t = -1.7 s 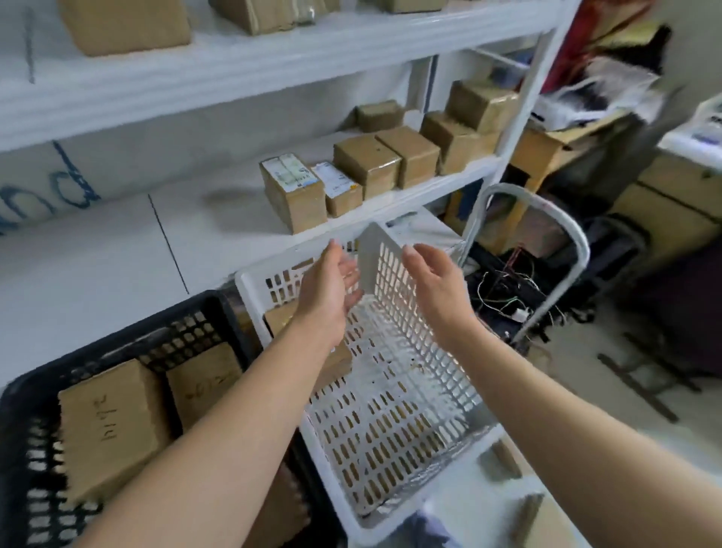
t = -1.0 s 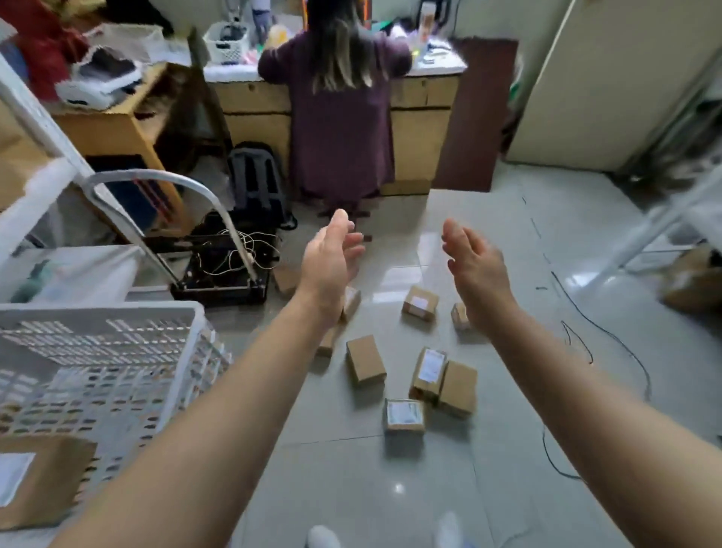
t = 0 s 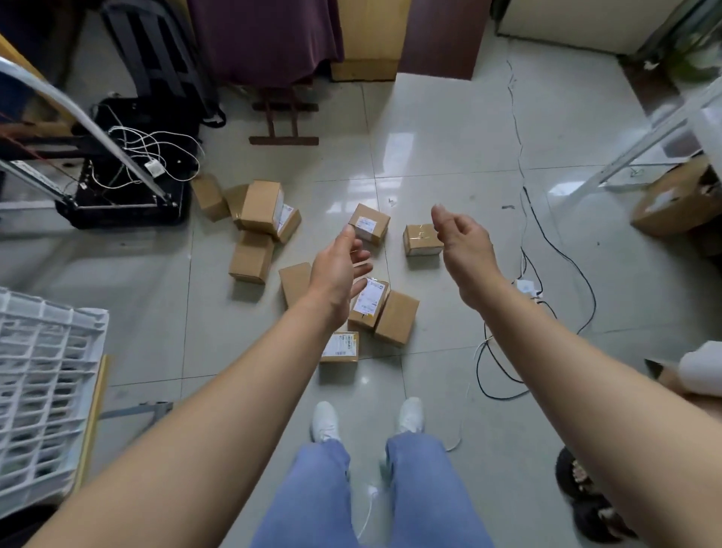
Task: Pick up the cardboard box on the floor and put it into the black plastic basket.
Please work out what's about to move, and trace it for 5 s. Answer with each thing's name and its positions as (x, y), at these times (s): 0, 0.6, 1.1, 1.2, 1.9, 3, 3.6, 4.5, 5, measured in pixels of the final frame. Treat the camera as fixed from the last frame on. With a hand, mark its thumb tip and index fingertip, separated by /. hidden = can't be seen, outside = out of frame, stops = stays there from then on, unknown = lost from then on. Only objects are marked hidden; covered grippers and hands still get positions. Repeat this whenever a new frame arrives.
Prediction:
cardboard box marked 2613: (397, 316) (397, 316) (397, 316) (396, 318) (406, 278) (79, 195) outside hidden outside
left hand: (347, 228)/(365, 246) (377, 280)/(388, 286) (382, 322)/(382, 325) (383, 322)/(382, 329) (376, 267)/(380, 278) outside outside unknown
right hand: (434, 204)/(428, 221) (411, 244)/(421, 253) (398, 290)/(406, 283) (395, 295)/(404, 286) (416, 245)/(428, 253) outside/(153, 78) outside/(4, 215) outside outside

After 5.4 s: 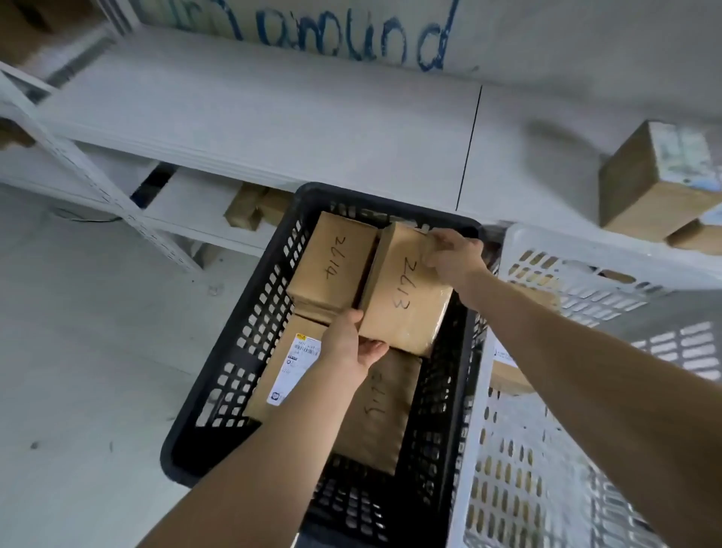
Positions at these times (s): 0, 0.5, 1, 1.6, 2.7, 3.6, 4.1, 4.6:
cardboard box marked 2613: (408, 288) (396, 281) (399, 270) stops
left hand: (367, 315)/(371, 322) (363, 296)/(367, 305) (352, 239)/(362, 252) outside unknown
right hand: (428, 250)/(428, 229) (411, 262)/(434, 239) (414, 191)/(416, 195) outside unknown

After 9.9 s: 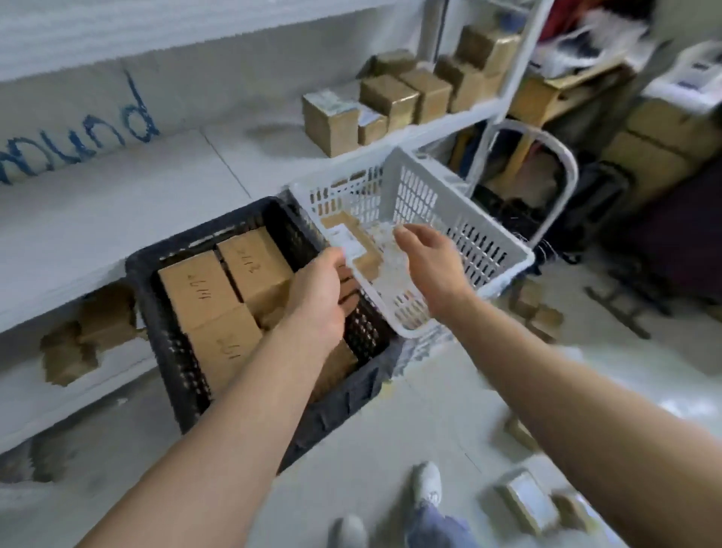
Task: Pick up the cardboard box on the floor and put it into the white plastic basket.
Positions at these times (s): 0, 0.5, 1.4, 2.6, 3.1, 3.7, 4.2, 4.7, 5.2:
cardboard box with small white label: (540, 422) (540, 422) (540, 422) (539, 422) (575, 422) (721, 355) outside (560, 236) (413, 226)
left hand: (343, 251)/(353, 260) outside outside (558, 411)/(552, 398) (590, 398)/(575, 397) outside/(709, 318) (708, 209)/(701, 243) (509, 201)/(525, 218) (374, 206)/(382, 203)
right hand: (397, 227)/(392, 232) outside outside (553, 444)/(535, 447) (609, 446)/(594, 443) outside outside (624, 225)/(613, 214) (454, 200)/(458, 204)

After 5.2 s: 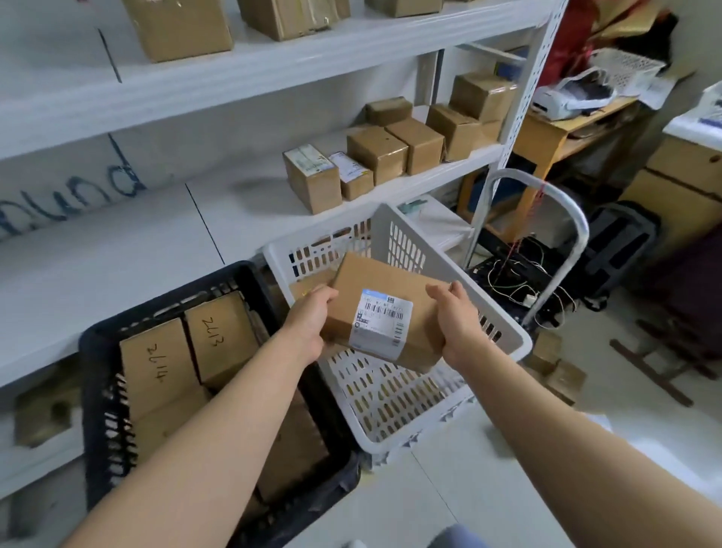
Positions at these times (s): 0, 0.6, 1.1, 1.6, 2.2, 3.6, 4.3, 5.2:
cardboard box with small white label: (384, 311) (388, 279) (373, 285) (367, 279) (378, 291) stops
left hand: (335, 292)/(343, 290) (357, 257)/(354, 253) (345, 274)/(339, 263) (343, 262)/(334, 259) (438, 203)/(444, 204) (700, 414)/(715, 425) (575, 388)/(577, 389) (524, 419)/(519, 426)
right hand: (429, 285)/(439, 285) (412, 270)/(418, 282) (392, 277)/(394, 287) (388, 272)/(387, 278) (469, 217)/(460, 223) outside (642, 375)/(637, 391) (547, 408)/(550, 411)

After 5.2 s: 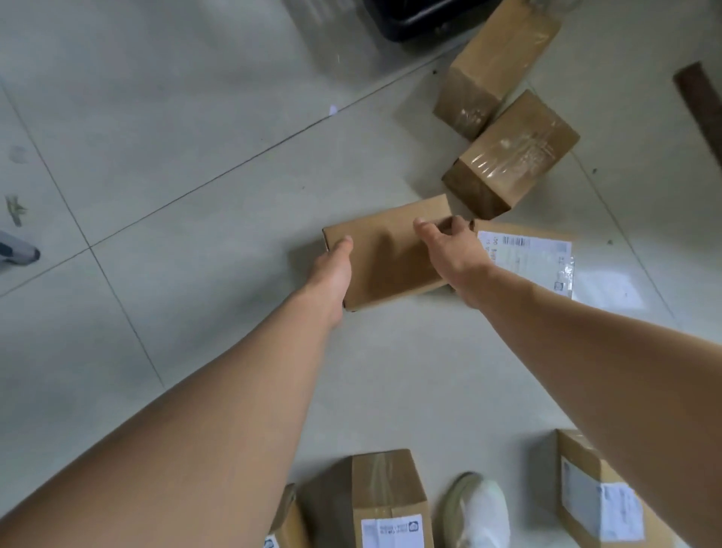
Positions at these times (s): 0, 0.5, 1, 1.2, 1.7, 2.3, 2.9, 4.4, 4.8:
cardboard box with long shipping label: (391, 252) (385, 195) hidden hidden hidden hidden hidden hidden hidden
left hand: (352, 237)/(349, 251) (226, 94)/(269, 191) unknown
right hand: (423, 213)/(439, 223) (534, 27)/(508, 116) unknown

